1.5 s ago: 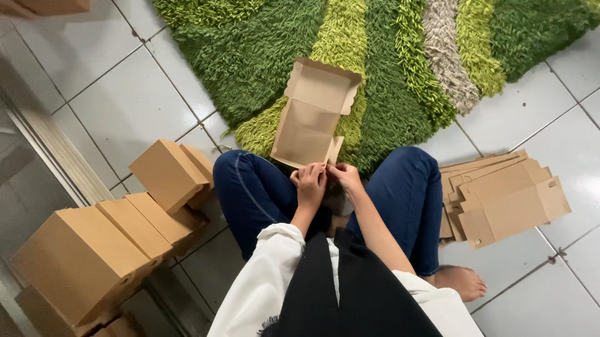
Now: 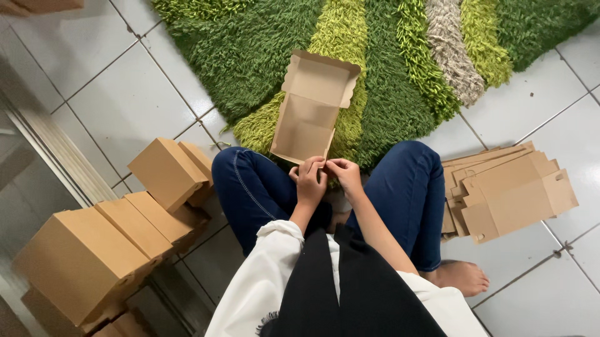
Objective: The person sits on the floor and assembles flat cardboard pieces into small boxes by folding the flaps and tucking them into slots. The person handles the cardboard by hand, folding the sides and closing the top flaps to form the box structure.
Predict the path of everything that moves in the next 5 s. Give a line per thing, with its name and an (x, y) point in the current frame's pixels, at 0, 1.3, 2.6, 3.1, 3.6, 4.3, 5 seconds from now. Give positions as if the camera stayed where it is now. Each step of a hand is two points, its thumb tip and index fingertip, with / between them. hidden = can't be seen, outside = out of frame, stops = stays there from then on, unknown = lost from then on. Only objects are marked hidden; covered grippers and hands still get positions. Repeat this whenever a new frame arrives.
small brown cardboard box with scalloped lid: (312, 110) (314, 112) (323, 120) (330, 124) stops
left hand: (322, 171)/(324, 167) (328, 169)/(323, 157) (325, 185)/(326, 162) (315, 184)/(309, 161) (316, 184)/(317, 165) (297, 150)/(297, 141) (302, 154)/(304, 144)
right hand: (324, 162)/(325, 161) (328, 158)/(332, 169) (334, 168)/(335, 177) (353, 155)/(357, 163) (331, 170)/(327, 163) (333, 174)/(330, 172) (330, 175)/(327, 173)

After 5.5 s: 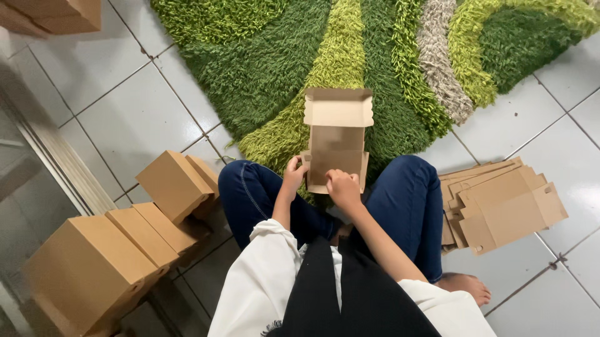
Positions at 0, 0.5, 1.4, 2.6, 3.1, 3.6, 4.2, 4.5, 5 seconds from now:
left hand: (306, 168)/(308, 160) (306, 172)/(308, 162) (315, 162)/(312, 158) (310, 157)/(309, 155) (311, 158)/(310, 154) (310, 153)/(309, 151) (310, 151)/(314, 151) (314, 153)/(316, 151) (317, 157)/(315, 150)
right hand: (330, 181)/(328, 178) (315, 153)/(309, 137) (307, 132)/(316, 111) (316, 151)/(316, 147) (317, 154)/(318, 151) (321, 148)/(318, 143) (321, 154)/(322, 145) stops

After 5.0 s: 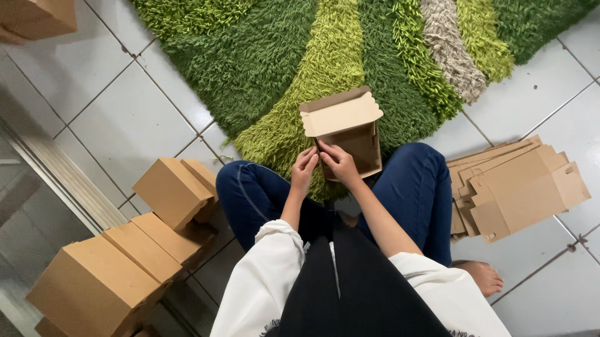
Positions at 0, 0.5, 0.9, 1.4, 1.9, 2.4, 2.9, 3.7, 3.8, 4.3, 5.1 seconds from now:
small brown cardboard box with scalloped lid: (344, 132) (344, 133) (346, 135) (349, 136) (349, 136) (344, 133) (344, 134) (329, 140) (325, 143) (316, 140) (315, 140)
left hand: (316, 155)/(314, 147) (316, 162)/(314, 144) (314, 169)/(318, 143) (316, 169)/(319, 144) (315, 169)/(317, 142) (310, 168)/(313, 145) (305, 163)/(304, 151) (303, 184)/(292, 169) (301, 179)/(293, 167) (340, 146)/(339, 142) (337, 152)/(337, 150)
right hand: (318, 154)/(317, 141) (322, 156)/(317, 141) (319, 160)/(319, 142) (313, 161)/(312, 155) (317, 160)/(321, 142) (318, 152)/(318, 144) (375, 142)/(378, 138) (359, 149)/(365, 140) (353, 151)/(360, 140) (350, 153)/(358, 140) (344, 152)/(350, 143)

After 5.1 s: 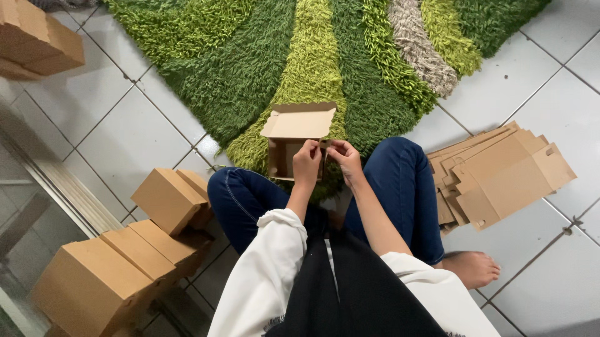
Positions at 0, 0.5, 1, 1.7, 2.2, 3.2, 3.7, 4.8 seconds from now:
small brown cardboard box with scalloped lid: (296, 139) (295, 142) (299, 142) (298, 143) (299, 143) (311, 141) (310, 146) (310, 140)
left hand: (317, 149)/(317, 146) (318, 153)/(318, 148) (323, 154)/(323, 146) (327, 159)/(325, 145) (322, 163)/(324, 151) (291, 151)/(298, 146) (282, 171)/(282, 155) (286, 172)/(284, 149)
right hand: (325, 149)/(331, 140) (324, 151)/(328, 144) (327, 149)/(331, 143) (326, 152)/(325, 141) (324, 152)/(326, 144) (331, 146)/(342, 149) (336, 150)/(339, 158) (326, 156)/(345, 150)

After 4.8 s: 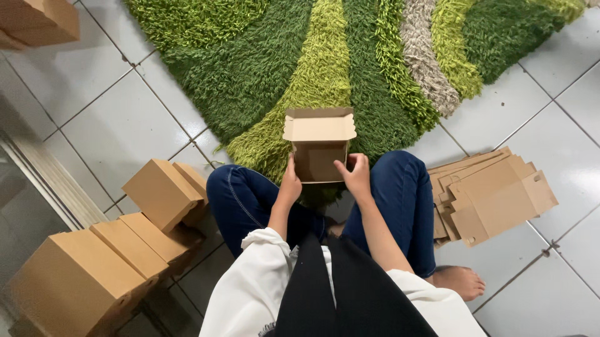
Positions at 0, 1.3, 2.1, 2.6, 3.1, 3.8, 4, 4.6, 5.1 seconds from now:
small brown cardboard box with scalloped lid: (319, 145) (323, 160) (305, 144) (300, 142) (304, 142) stops
left hand: (293, 174)/(292, 152) (281, 159)/(295, 160) (311, 176)/(310, 176) (305, 183)/(298, 185) (307, 181)/(308, 179) (316, 178)/(313, 180) stops
right hand: (334, 163)/(351, 158) (370, 145)/(371, 133) (317, 178)/(319, 174) (313, 178)/(317, 171) (311, 178)/(316, 177) (318, 175)/(321, 172) stops

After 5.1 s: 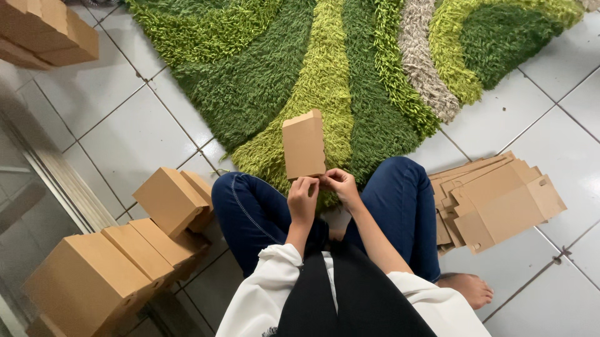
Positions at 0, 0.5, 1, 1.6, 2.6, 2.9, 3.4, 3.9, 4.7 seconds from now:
small brown cardboard box with scalloped lid: (304, 146) (303, 146) (305, 145) (302, 143) (306, 148) (306, 153) (305, 151) (316, 151) (323, 158)
left hand: (315, 181)/(315, 184) (315, 180)/(315, 184) (315, 196)/(324, 176) (318, 196)/(325, 175) (308, 197)/(305, 180) (304, 196)/(293, 177) (305, 196)/(293, 171) (307, 185)/(288, 167) (307, 153)/(299, 139)
right hand: (319, 178)/(321, 176) (318, 179)/(320, 178) (325, 172)/(328, 171) (325, 174)/(324, 168) (328, 173)/(331, 171) (330, 175)/(332, 173) (333, 173)/(337, 168) (339, 183)/(337, 162) (312, 196)/(303, 190)

